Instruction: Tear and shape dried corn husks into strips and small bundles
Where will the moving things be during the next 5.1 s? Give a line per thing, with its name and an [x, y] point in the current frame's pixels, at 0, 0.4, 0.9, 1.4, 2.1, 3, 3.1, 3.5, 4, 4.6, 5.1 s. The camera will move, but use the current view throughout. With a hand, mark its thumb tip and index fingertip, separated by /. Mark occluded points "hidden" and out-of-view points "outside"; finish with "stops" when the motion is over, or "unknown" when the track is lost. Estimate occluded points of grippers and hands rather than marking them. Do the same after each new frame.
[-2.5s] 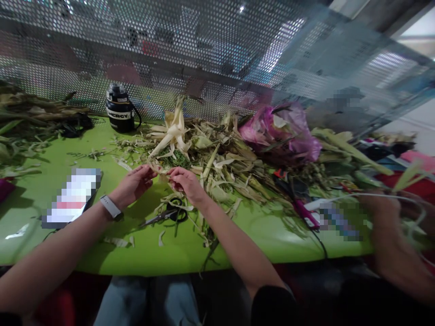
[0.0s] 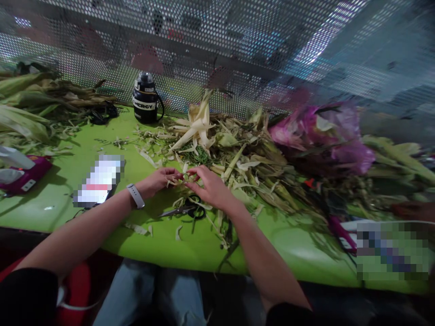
left hand: [184, 177]/[181, 179] [185, 177]/[181, 179] [188, 182]/[185, 184] [187, 184]/[185, 185] [182, 181]/[183, 179] [184, 175]/[175, 174] [184, 175]/[176, 174] [181, 174]/[177, 173] [185, 169]/[183, 177] [188, 173]/[186, 182] [191, 183]/[188, 183]
right hand: [187, 183]/[187, 178] [188, 182]/[188, 183] [189, 179]/[189, 182] [186, 180]/[188, 183] [186, 180]/[186, 184] [182, 184]/[182, 187] [182, 184]/[182, 186] [183, 182]/[183, 184] [186, 177]/[187, 179] [189, 169]/[190, 176] [187, 172]/[190, 178]

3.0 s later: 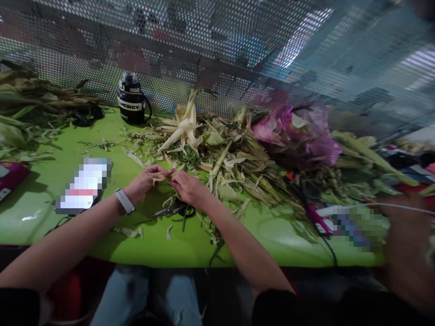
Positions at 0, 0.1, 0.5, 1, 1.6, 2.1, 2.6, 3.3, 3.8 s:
pale corn husk strip bundle: [167, 175] [167, 175] [169, 174] [171, 174] [174, 176] [174, 178] [173, 176] [173, 172] [174, 170]
left hand: [172, 175]/[164, 175] [172, 176]/[164, 175] [169, 175]/[166, 174] [173, 169]/[171, 177] [176, 173]/[175, 182] [180, 183]/[177, 183] [177, 182]/[175, 183] [166, 168]/[163, 169] [166, 167]/[162, 162]
right hand: [171, 184]/[171, 187] [171, 184]/[171, 186] [172, 182]/[172, 184] [174, 177]/[175, 179] [177, 169]/[178, 176] [174, 172]/[178, 178] [173, 173]/[177, 178] [181, 172]/[187, 176] [185, 167]/[185, 177]

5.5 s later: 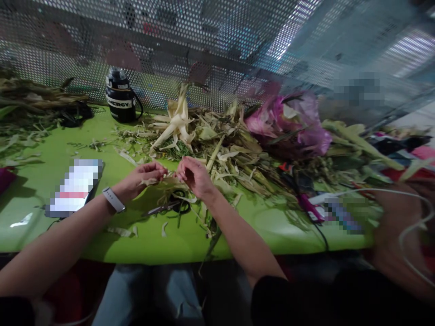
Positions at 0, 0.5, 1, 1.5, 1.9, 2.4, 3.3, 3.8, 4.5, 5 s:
pale corn husk strip bundle: [167, 177] [172, 179] [169, 166] [159, 157] stops
black-handled scissors: [172, 206] [172, 206] [172, 206] [172, 206] [169, 206] [169, 205] [167, 191] [168, 190] [179, 179] [175, 177]
left hand: [168, 174]/[164, 174] [175, 188]/[175, 176] [157, 160]/[158, 157] [146, 147]/[143, 143] [145, 148]/[143, 142] [149, 152]/[143, 144] [146, 153]/[140, 144] [148, 152]/[141, 144] [149, 152]/[149, 150] [146, 149]/[149, 148]
right hand: [183, 157]/[186, 172] [186, 159]/[184, 171] [196, 149]/[195, 155] [194, 159]/[194, 156] [181, 204]/[176, 197] [180, 202]/[174, 198] [176, 179]/[175, 181] [198, 171]/[197, 168] [185, 189]/[185, 182] [172, 189]/[180, 183]

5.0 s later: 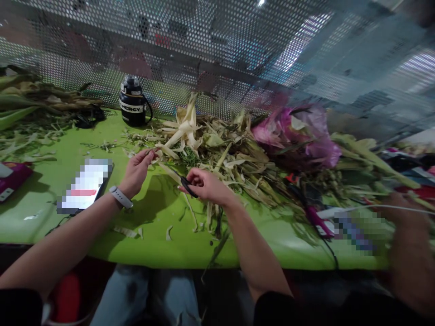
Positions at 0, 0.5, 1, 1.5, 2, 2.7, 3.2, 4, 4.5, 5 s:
pale corn husk strip bundle: [167, 158] [166, 158] [166, 161] [168, 161] [170, 164] [168, 159] [169, 161] [165, 159] [173, 164] [167, 191]
black-handled scissors: [183, 181] [175, 178] [176, 173] [175, 172] [186, 172] [180, 174] [179, 174] [185, 191] [178, 203] [178, 203]
left hand: [156, 152]/[158, 152] [156, 152]/[160, 151] [160, 156]/[163, 155] [164, 158]/[167, 159] [163, 158]/[167, 158] [160, 155]/[163, 154] [162, 157]/[165, 154] [148, 146]/[149, 150] [140, 148]/[134, 157] [165, 165]/[158, 173]
right hand: [179, 193]/[187, 187] [172, 183]/[181, 182] [172, 181]/[182, 175] [171, 181]/[182, 177] [180, 174]/[188, 180] [182, 173]/[181, 186] [182, 173]/[180, 185] [182, 198]/[187, 195] [243, 211]/[224, 215] [170, 188]/[172, 182]

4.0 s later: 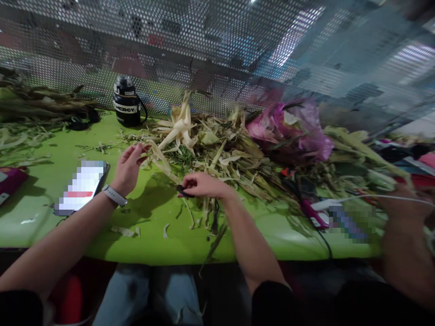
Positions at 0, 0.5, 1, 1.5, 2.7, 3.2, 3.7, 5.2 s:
pale corn husk strip bundle: [160, 158] [168, 163] [163, 190] [174, 178] [172, 183] [175, 179] [178, 177] [191, 172]
black-handled scissors: [181, 189] [173, 199] stops
left hand: [142, 146]/[144, 150] [134, 149]/[129, 158] [160, 164]/[153, 173] [174, 174]/[174, 172] [173, 170]/[172, 176] [178, 161]/[177, 173] [180, 158]/[179, 171] [191, 186]/[188, 179]
right hand: [178, 197]/[184, 193] [234, 206]/[218, 211] [165, 187]/[168, 181] [174, 172]/[179, 171] [175, 175]/[176, 172] [179, 172]/[179, 169] [181, 176]/[179, 169] [191, 160]/[189, 145]

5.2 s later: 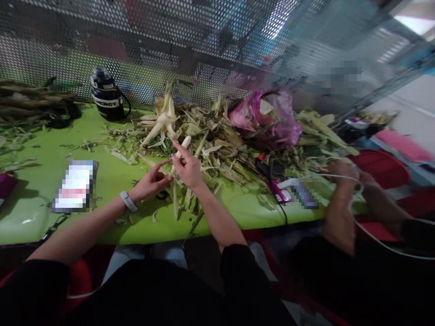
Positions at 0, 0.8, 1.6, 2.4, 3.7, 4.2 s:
pale corn husk strip bundle: [174, 167] [155, 163] [154, 161] [159, 164] [165, 162] [165, 159]
left hand: [174, 179]/[173, 173] [162, 165]/[160, 164] [158, 165]/[159, 162] [157, 166]/[157, 164] [170, 174]/[166, 177] [166, 170]/[164, 172]
right hand: [173, 157]/[171, 142] [159, 171]/[168, 178] [160, 174]/[161, 177] [163, 165]/[166, 168] [165, 161]/[169, 163] [168, 163]/[168, 165]

